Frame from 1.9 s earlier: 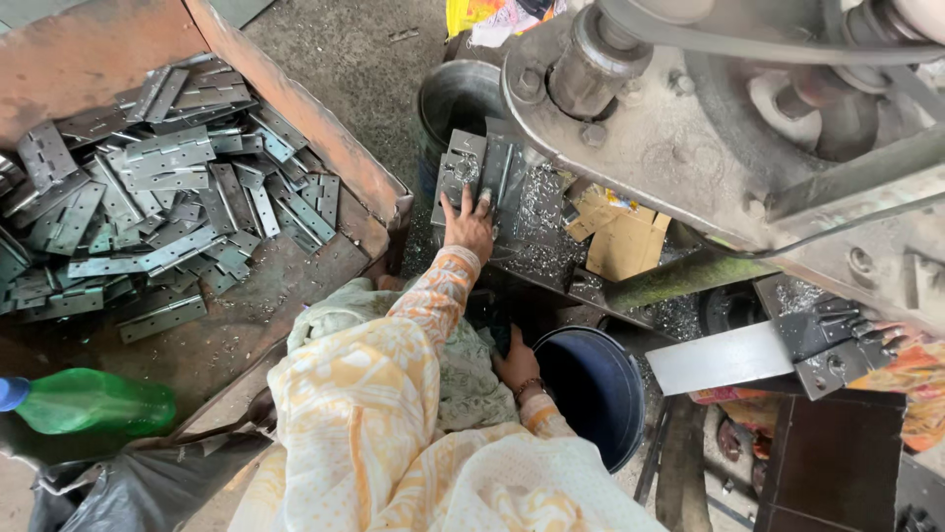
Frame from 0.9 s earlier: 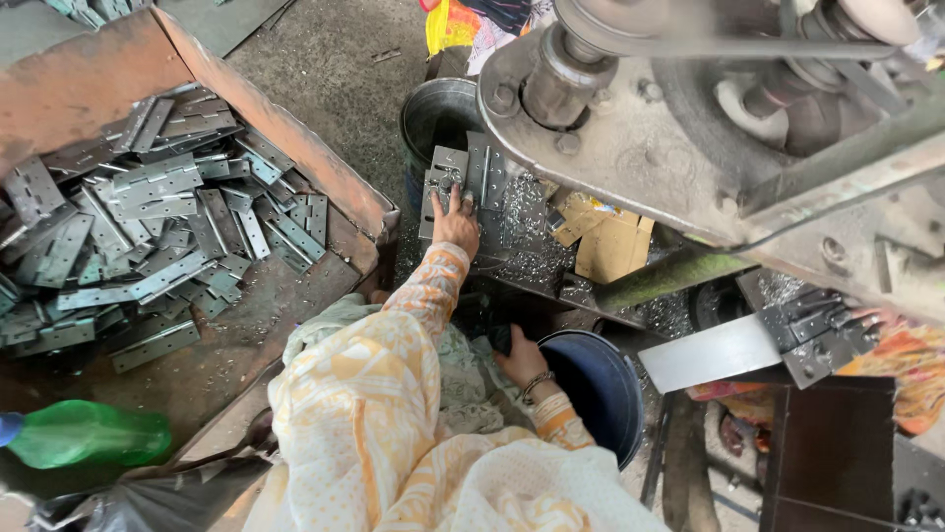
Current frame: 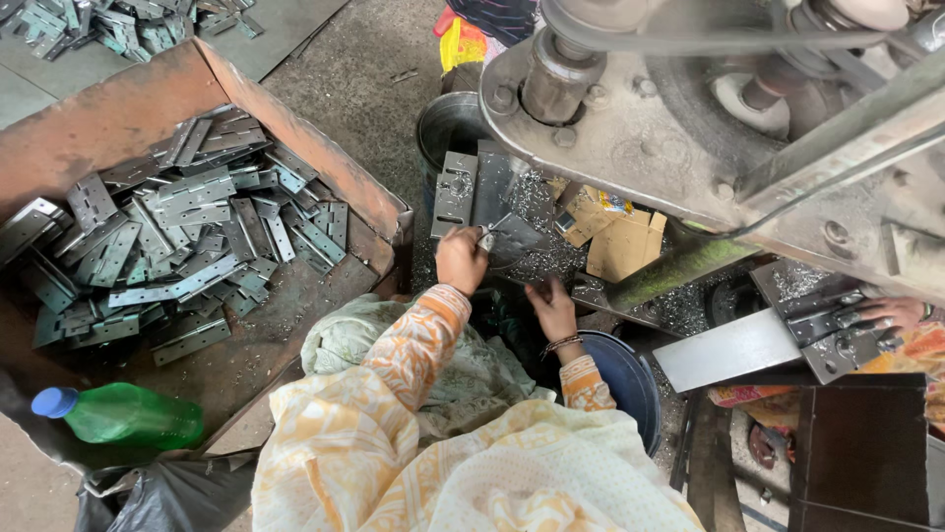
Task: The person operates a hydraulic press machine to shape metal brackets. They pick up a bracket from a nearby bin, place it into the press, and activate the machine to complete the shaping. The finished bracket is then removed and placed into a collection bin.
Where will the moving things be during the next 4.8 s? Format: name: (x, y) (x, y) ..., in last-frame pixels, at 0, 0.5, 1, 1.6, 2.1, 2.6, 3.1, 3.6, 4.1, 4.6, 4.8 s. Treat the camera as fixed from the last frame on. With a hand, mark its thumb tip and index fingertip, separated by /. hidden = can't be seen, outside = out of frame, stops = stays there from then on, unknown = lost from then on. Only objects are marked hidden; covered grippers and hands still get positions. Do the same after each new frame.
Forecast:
steel hinge: (511, 239) (493, 240) (484, 223) (489, 213) (491, 200) (488, 199) (488, 189) (495, 169) hidden hidden hidden
machine lever with dark green wrapped grip: hidden hidden hidden (501, 344) (501, 345) (504, 338) (500, 342) (503, 343) (507, 333) stops
left hand: (486, 243)/(483, 236) (463, 250)/(464, 225) (482, 264)/(481, 243) (484, 256)/(481, 243) (479, 248)/(479, 233) (480, 248)/(475, 237) (484, 239)/(481, 220) (482, 223)/(483, 209) (377, 239)/(369, 221) (260, 282)/(234, 293) (252, 280)/(230, 291)
right hand: (528, 287)/(538, 280) (509, 267)/(514, 249) (500, 314)/(508, 280) (498, 359)/(515, 326) (499, 359)/(518, 326) (502, 354)/(518, 323) (495, 353)/(512, 321) (498, 354)/(518, 323) (504, 350)/(517, 323) (507, 346)/(521, 323) (507, 345)/(522, 314)

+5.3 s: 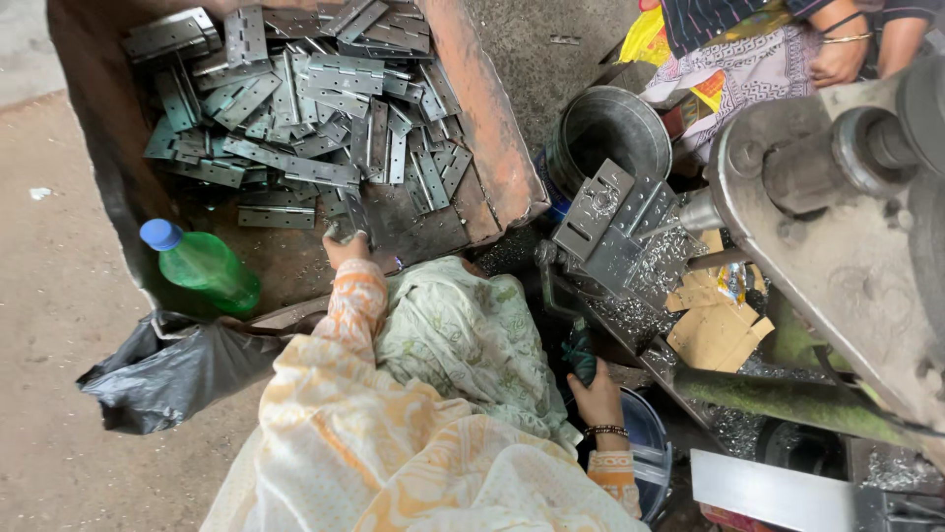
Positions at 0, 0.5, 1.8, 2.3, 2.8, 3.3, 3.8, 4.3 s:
steel hinge: (353, 211) (523, 226) (638, 266) (642, 239) (639, 244) (666, 230) (645, 227) (664, 216)
machine lever with dark green wrapped grip: (580, 358) (576, 362) (566, 382) (573, 373) (564, 374) (564, 376) (579, 362) (573, 376)
left hand: (362, 230)/(334, 224) (494, 233)/(503, 209) (603, 288)/(606, 271) (615, 271)/(610, 254) (606, 284)/(607, 260) (645, 278)/(639, 249) (601, 265)/(603, 245) (618, 254)/(627, 236)
right hand: (569, 376)/(592, 357) (566, 379)/(590, 363) (550, 386)/(581, 368) (563, 384)/(592, 368) (554, 383)/(582, 363) (546, 385)/(578, 366) (568, 380)/(595, 362) (560, 387)/(589, 367)

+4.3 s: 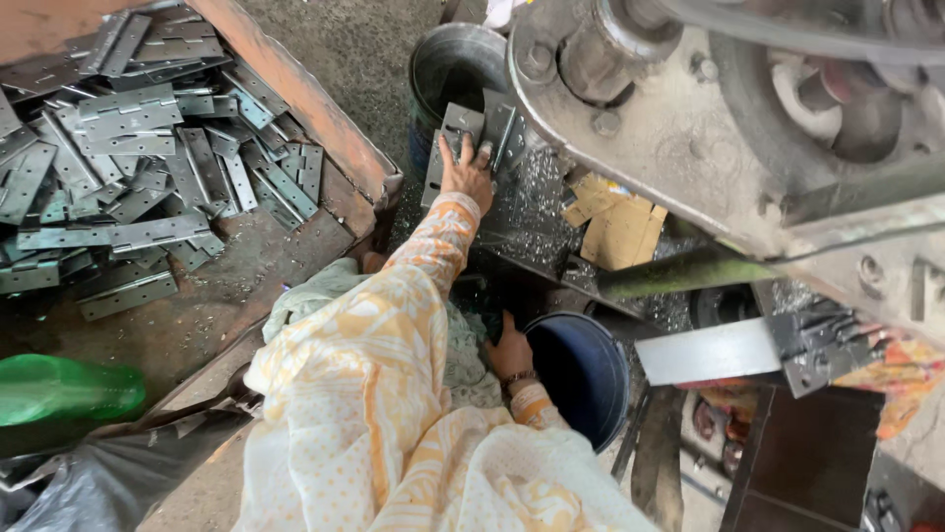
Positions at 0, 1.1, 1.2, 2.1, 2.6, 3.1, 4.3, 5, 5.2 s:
steel hinge: (502, 140) (494, 153) (490, 165) (501, 212) (487, 222) (481, 197) (483, 185) (488, 172) (487, 176)
left hand: (480, 192)/(484, 172) (477, 193)/(474, 182) (472, 215)/(469, 199) (466, 217)/(462, 207) (447, 205)/(440, 179) (473, 237)/(468, 221) (477, 229)/(469, 216) (480, 219)/(470, 209) (476, 232)/(467, 218)
right hand: (484, 337)/(503, 307) (487, 333)/(506, 306) (490, 329)/(508, 306) (511, 275)/(518, 265) (515, 249)/(523, 241) (486, 306)/(503, 272) (475, 332)/(495, 299) (483, 338)/(503, 306) (488, 327)/(507, 297)

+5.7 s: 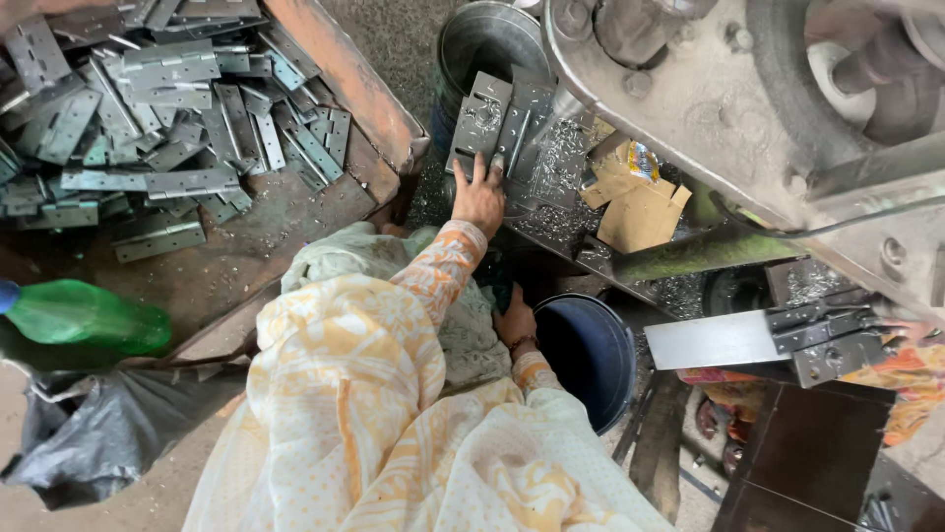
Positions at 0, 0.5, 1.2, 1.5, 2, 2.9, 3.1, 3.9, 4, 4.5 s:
steel hinge: (518, 143) (523, 125) (525, 107) (526, 99) hidden hidden hidden hidden hidden hidden
steel hinge: (310, 157) (310, 157) (310, 157) (310, 157) (310, 157) (319, 146) (320, 151) (497, 186) (506, 181) (513, 171)
machine lever with dark green wrapped grip: (501, 294) (504, 291) (505, 283) (495, 291) (508, 283) (506, 272) (505, 267) (505, 278) stops
left hand: (505, 196)/(496, 179) (509, 178)/(500, 165) (499, 162)/(499, 148) (499, 154)/(499, 144) (381, 148)/(375, 125) (313, 163)/(293, 163) (310, 169)/(288, 168) (469, 191)/(454, 163) (476, 190)/(464, 164) (497, 197)/(495, 182)
right hand: (495, 307)/(516, 276) (495, 306)/(518, 275) (501, 299)/(521, 270) (486, 306)/(510, 276) (502, 298)/(517, 270) (499, 289)/(517, 265) (500, 287)/(516, 262) (497, 294)/(519, 270) stops

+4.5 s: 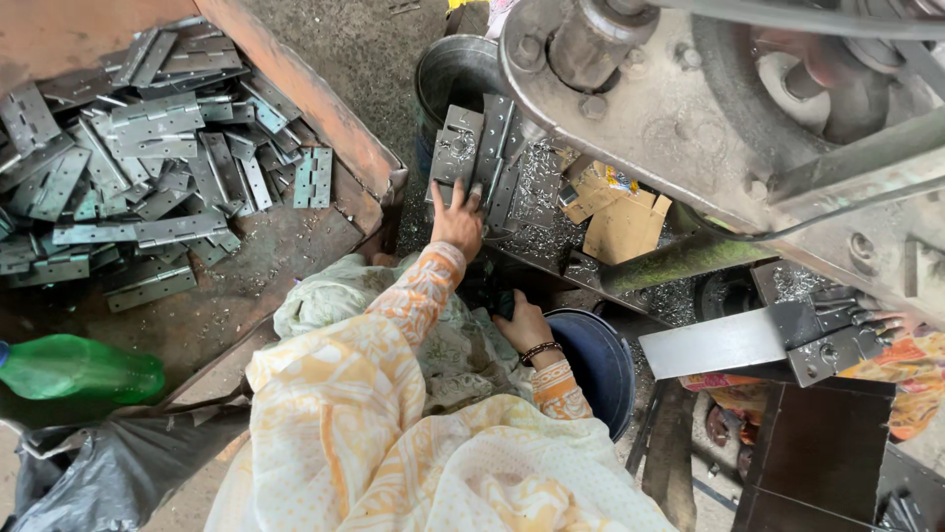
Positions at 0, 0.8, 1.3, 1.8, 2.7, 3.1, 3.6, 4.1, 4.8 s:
steel hinge: (496, 195) (494, 173) (495, 159) (494, 153) (495, 146) (501, 148) (509, 132) (494, 151) (494, 193)
left hand: (482, 222)/(480, 208) (486, 210)/(478, 199) (490, 207)/(482, 190) (493, 208)/(485, 198) (490, 197)/(482, 184) (488, 195)/(482, 179) (485, 185)/(484, 170) (477, 204)/(473, 194) (473, 227)/(476, 213)

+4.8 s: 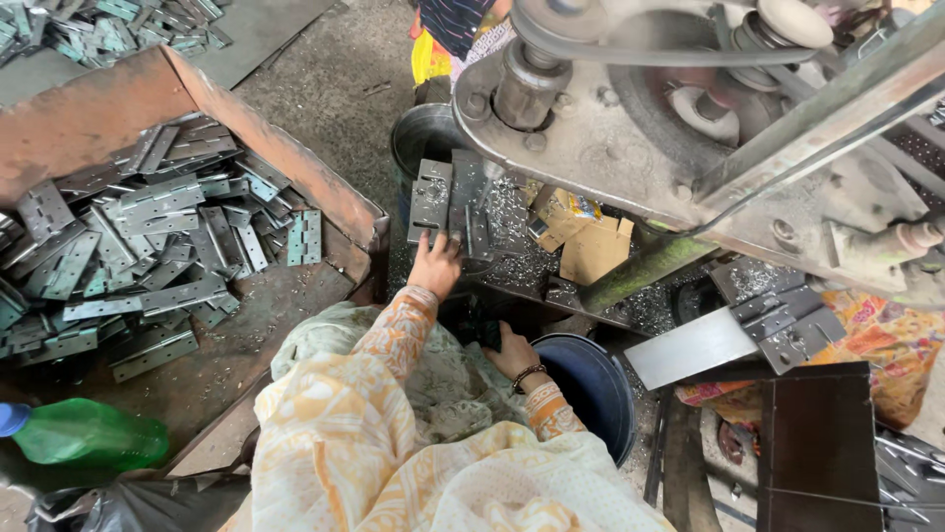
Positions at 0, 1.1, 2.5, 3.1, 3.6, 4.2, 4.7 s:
steel hinge: (471, 232) (461, 233) (464, 202) (471, 201) (473, 198) (471, 181) hidden
machine lever with dark green wrapped grip: (486, 332) hidden (480, 351) (489, 340) (485, 350) (481, 352) (486, 332)
left hand: (455, 263)/(457, 251) (465, 276)/(456, 251) (463, 243)/(458, 234) (471, 247)/(462, 237) (467, 242)/(463, 229) (463, 229)/(461, 221) (361, 220)/(356, 206)
right hand: (484, 350)/(501, 322) (475, 276)/(471, 255) (475, 362)/(493, 334) (487, 354)/(503, 326) (479, 362)/(495, 331) (471, 364)/(489, 331) (483, 346)/(496, 320)

